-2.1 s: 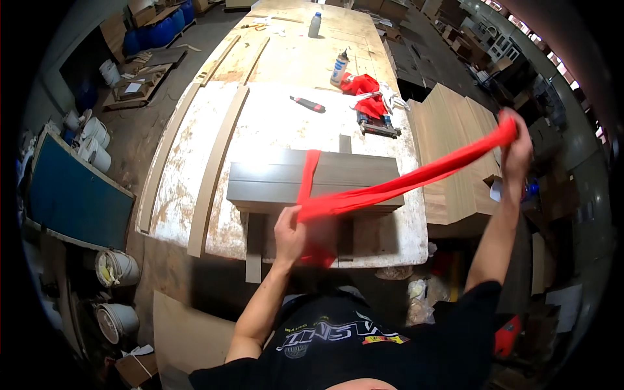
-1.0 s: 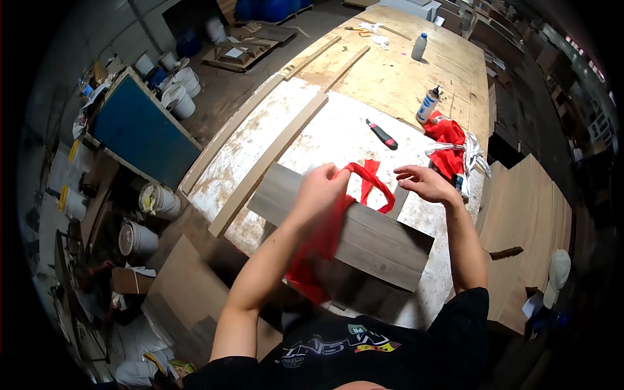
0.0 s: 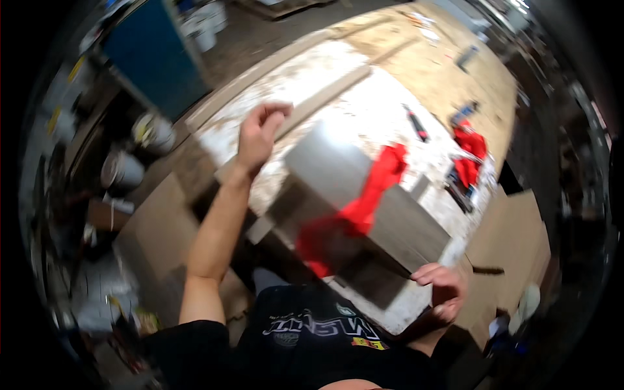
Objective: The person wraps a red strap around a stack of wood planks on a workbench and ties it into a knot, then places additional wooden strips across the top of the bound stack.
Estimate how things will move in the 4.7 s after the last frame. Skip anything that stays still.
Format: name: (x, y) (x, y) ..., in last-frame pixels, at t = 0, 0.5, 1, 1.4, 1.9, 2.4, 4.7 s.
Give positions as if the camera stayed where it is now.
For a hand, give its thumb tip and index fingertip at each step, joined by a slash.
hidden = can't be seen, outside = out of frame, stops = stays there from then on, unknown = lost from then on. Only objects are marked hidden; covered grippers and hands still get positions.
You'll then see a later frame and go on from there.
thin wooden strip with pointed tip: (435, 26) (435, 26) (435, 26) (435, 26) (435, 26) (435, 26) (149, 42)
left hand: (279, 115)/(287, 107) (174, 240)/(176, 237) (154, 143)/(157, 142) (173, 90)/(175, 91) (255, 23)/(258, 26) (332, 3)/(335, 4) (190, 80)/(198, 82)
right hand: (433, 313)/(434, 279) (171, 227)/(170, 216) (145, 139)/(147, 136) (177, 81)/(185, 84) (231, 49)/(240, 54) (307, 13)/(313, 19) (117, 66)/(114, 72)

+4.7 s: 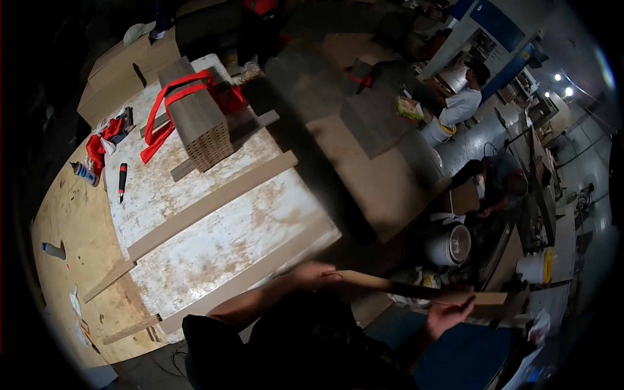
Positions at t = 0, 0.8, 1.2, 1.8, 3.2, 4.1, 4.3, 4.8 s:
thin wooden strip with pointed tip: (414, 291) (412, 112) (375, 63) (275, 36) (158, 64) (94, 83) (99, 85) (166, 96)
left hand: (339, 279)/(331, 283) (348, 157)/(353, 176) (325, 90)/(329, 103) (256, 81)/(262, 84) (219, 58)/(221, 60) (227, 69)/(229, 72) (238, 68)/(239, 72) (285, 67)/(281, 71)
right hand: (470, 297)/(471, 286) (439, 106)/(425, 100) (409, 55)/(399, 51) (303, 3)/(296, 8) (177, 22)/(172, 32) (162, 80)/(163, 93) (179, 84)/(182, 97) (225, 86)/(227, 99)

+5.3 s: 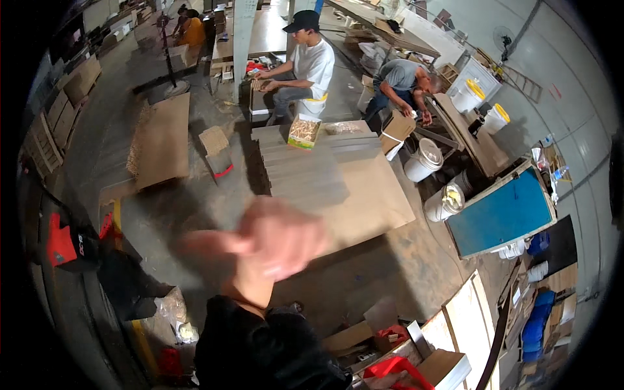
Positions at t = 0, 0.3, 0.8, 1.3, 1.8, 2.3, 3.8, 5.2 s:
red fabric strap: (395, 370) (395, 370) (395, 370) (395, 370) (395, 370) (395, 370) (369, 372) outside
thin wooden strip with pointed tip: (499, 331) (497, 328) (499, 325) (467, 381) hidden hidden outside outside
left hand: (242, 224)/(290, 251) (332, 224)/(346, 246) (343, 242)/(360, 250) (403, 337)/(404, 334) (384, 377)/(383, 376) (376, 382)/(375, 379) (364, 376)/(366, 368) outside
right hand: (423, 354)/(422, 349) (425, 348)/(425, 344) (437, 347)/(438, 344) outside unknown

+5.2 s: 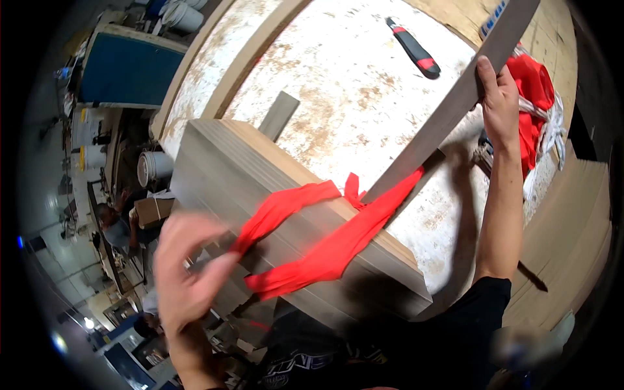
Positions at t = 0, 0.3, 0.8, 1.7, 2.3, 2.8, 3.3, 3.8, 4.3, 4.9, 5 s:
red fabric strap: (327, 253) (322, 259) (307, 283) (328, 241) (316, 237) (307, 246) (311, 217) (301, 240) (317, 213) (317, 219) (317, 223)
thin wooden strip with pointed tip: (453, 105) (433, 102) (406, 126) (416, 114) (509, 64) (436, 110) stops
left hand: (211, 265)/(210, 257) (289, 182)/(277, 187) (224, 265)/(231, 262) (309, 268)/(300, 248) (296, 284)/(292, 282) (286, 270)/(290, 272) (295, 266)/(303, 272) (283, 304)/(287, 302) (254, 251)/(255, 231) (339, 213)/(341, 199) (341, 252)/(342, 224)
right hand: (481, 56)/(469, 61) (451, 58)/(442, 65) (414, 94)/(413, 103) (407, 97)/(415, 112) (547, 80)/(537, 81) (368, 237)/(369, 205) (324, 150)/(327, 141) (295, 299)/(297, 295) (330, 234)/(314, 228) (284, 230)/(280, 222) (286, 238)/(284, 230)

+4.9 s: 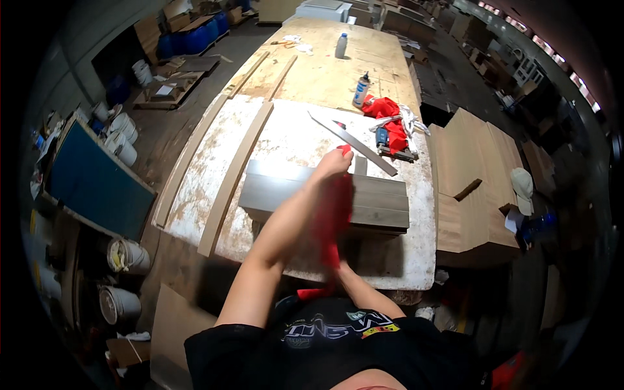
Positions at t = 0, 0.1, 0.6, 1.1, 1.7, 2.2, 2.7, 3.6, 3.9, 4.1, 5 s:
red fabric strap: (333, 210) (337, 206) (340, 210) (344, 205) (338, 212) (338, 203) (343, 200) (330, 215) (358, 200) (354, 204) (345, 196)
left hand: (354, 152)/(348, 164) (363, 149)/(355, 162) (324, 244)/(322, 245) (335, 250)/(334, 250) (305, 300)/(299, 291) (328, 226)/(326, 235) (343, 232)/(341, 234) (320, 258)/(310, 248) (322, 256)/(325, 257) (330, 245)/(325, 249) (314, 250)/(323, 244)
right hand: (314, 238)/(307, 239) (318, 242)/(312, 243) (336, 251)/(336, 260) (342, 220)/(340, 231) (346, 221)/(341, 224) (351, 217)/(351, 231) (332, 211)/(334, 224) (338, 173)/(337, 168) (397, 124)/(391, 127) (376, 130)/(374, 135) (342, 121)/(335, 131)

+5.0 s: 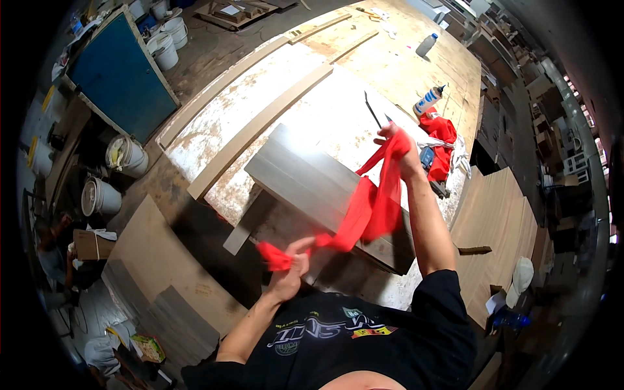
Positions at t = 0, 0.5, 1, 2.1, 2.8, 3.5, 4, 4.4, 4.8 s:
red fabric strap: (361, 210) (365, 210) (358, 218) (351, 217) (381, 207) (366, 209) (371, 200) (375, 186) (360, 203)
left hand: (300, 253)/(313, 247) (266, 294)/(299, 300) (278, 235)/(309, 251) (381, 162)/(374, 173) (358, 200)/(348, 206) (349, 223)/(343, 217) (348, 210)/(349, 212) (330, 238)/(338, 229) (334, 215)/(337, 215)
right hand: (396, 124)/(383, 130) (426, 107)/(406, 111) (304, 237)/(298, 233) (323, 270)/(318, 265) (388, 190)/(369, 198) (372, 211)/(355, 227) (367, 196)/(349, 213) (350, 178)/(332, 187) (338, 227)/(336, 213)

